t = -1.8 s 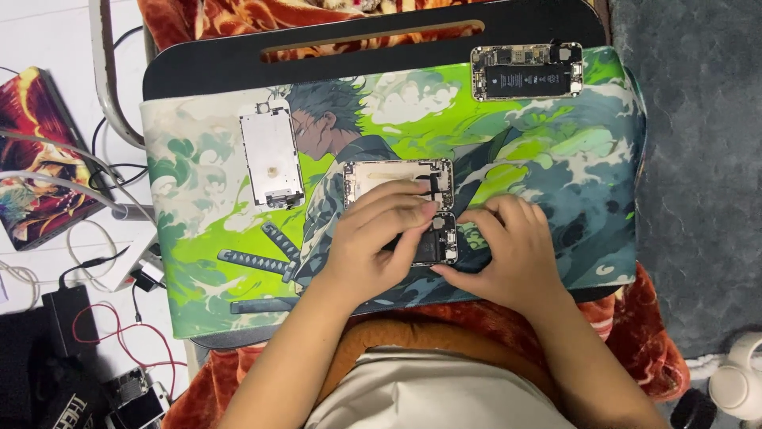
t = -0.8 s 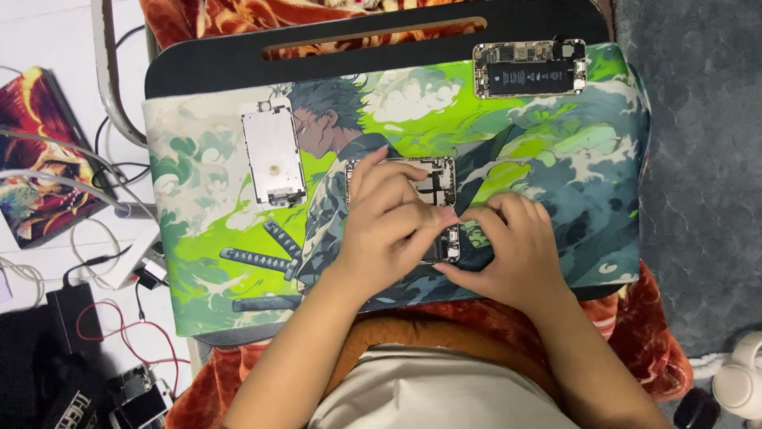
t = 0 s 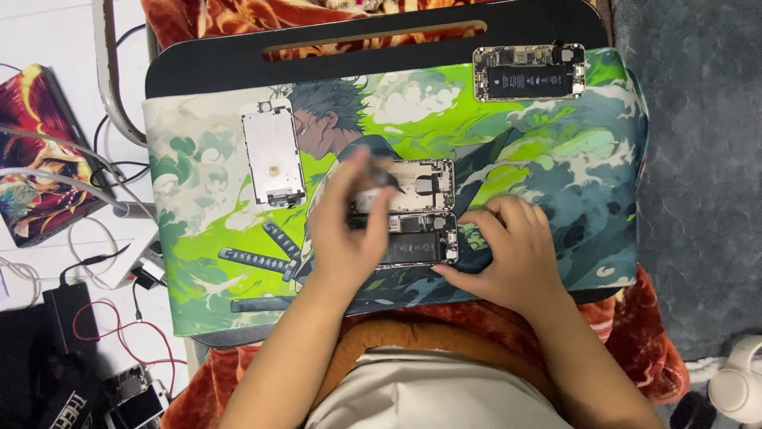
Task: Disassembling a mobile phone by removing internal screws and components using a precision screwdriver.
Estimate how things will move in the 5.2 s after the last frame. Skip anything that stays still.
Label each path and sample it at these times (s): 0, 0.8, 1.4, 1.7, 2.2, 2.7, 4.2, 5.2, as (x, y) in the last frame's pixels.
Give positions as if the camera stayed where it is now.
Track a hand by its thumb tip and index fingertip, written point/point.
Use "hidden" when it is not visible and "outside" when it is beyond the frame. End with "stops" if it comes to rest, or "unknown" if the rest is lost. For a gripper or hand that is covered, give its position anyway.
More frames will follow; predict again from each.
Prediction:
small gray precision screwdriver: (380, 176) (394, 170) (450, 223) (454, 225) (437, 218) (420, 210) hidden hidden
left hand: (389, 188)/(367, 149) (397, 186)/(387, 147) (463, 232)/(466, 201) (469, 235)/(470, 206) (470, 241)/(490, 227) (428, 218)/(430, 186) (458, 234)/(456, 242) (429, 235)/(458, 249)
right hand: (441, 263)/(461, 223) (439, 263)/(462, 225) (464, 234)/(468, 232) (468, 234)/(467, 236) (465, 235)/(464, 235) (447, 260)/(460, 226) (444, 259)/(464, 238) (438, 262)/(466, 240)

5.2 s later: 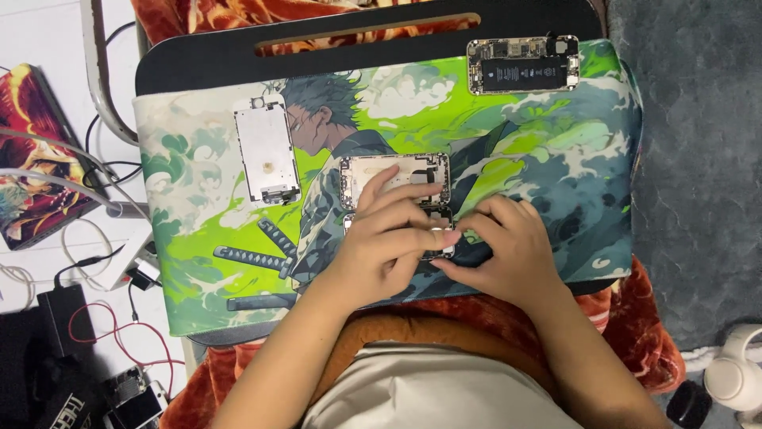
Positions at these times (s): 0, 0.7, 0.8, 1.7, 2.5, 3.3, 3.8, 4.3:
small gray precision screwdriver: hidden (377, 163) (387, 165) (390, 167) (377, 173) (385, 178) stops
left hand: (426, 229)/(455, 243) (389, 175)/(361, 128) (392, 180)/(368, 132) (398, 182)/(385, 137) (381, 182)/(348, 136) (389, 189)/(368, 142) stops
right hand: (436, 257)/(463, 234) (438, 256)/(458, 233) (438, 257)/(458, 233) (448, 238)/(461, 225) (418, 191)/(414, 190) stops

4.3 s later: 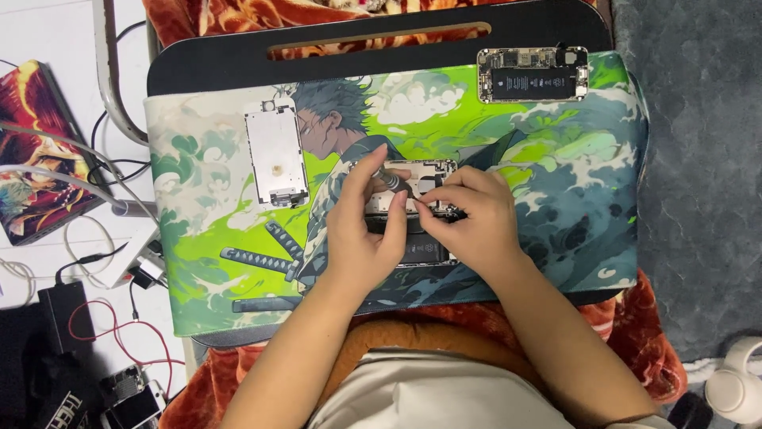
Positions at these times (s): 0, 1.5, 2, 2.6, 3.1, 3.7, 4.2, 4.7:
small gray precision screwdriver: (396, 182) (392, 181) (392, 186) (450, 221) (449, 230) (454, 234) hidden hidden
left hand: (396, 194)/(379, 149) (391, 192)/(370, 149) (402, 197)/(373, 150) (461, 231)/(469, 195) (453, 244)/(460, 208) (460, 244)/(476, 210) (479, 264)/(479, 275) (470, 259)/(485, 273)
right hand: (424, 198)/(424, 201) (421, 195)/(419, 198) (467, 216)/(461, 204) (446, 271)/(468, 231) (450, 261)/(466, 231) (449, 260)/(467, 231) (457, 254)/(467, 224) (461, 251)/(468, 226)

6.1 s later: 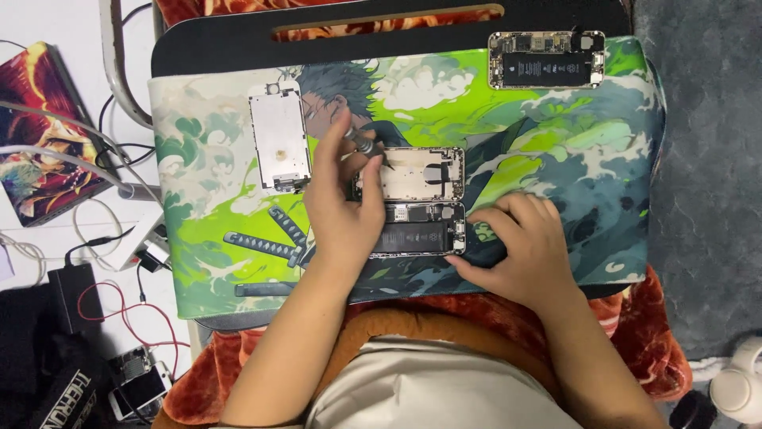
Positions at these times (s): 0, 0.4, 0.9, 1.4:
small gray precision screwdriver: (368, 147) (388, 153) (390, 152) (407, 171)
left hand: (366, 159)/(339, 113) (391, 163)/(371, 120) (392, 162)/(376, 121) (416, 183)/(386, 134)
right hand: (455, 252)/(470, 221) (454, 252)/(470, 222) (454, 252)/(469, 221) (460, 225)/(465, 210)

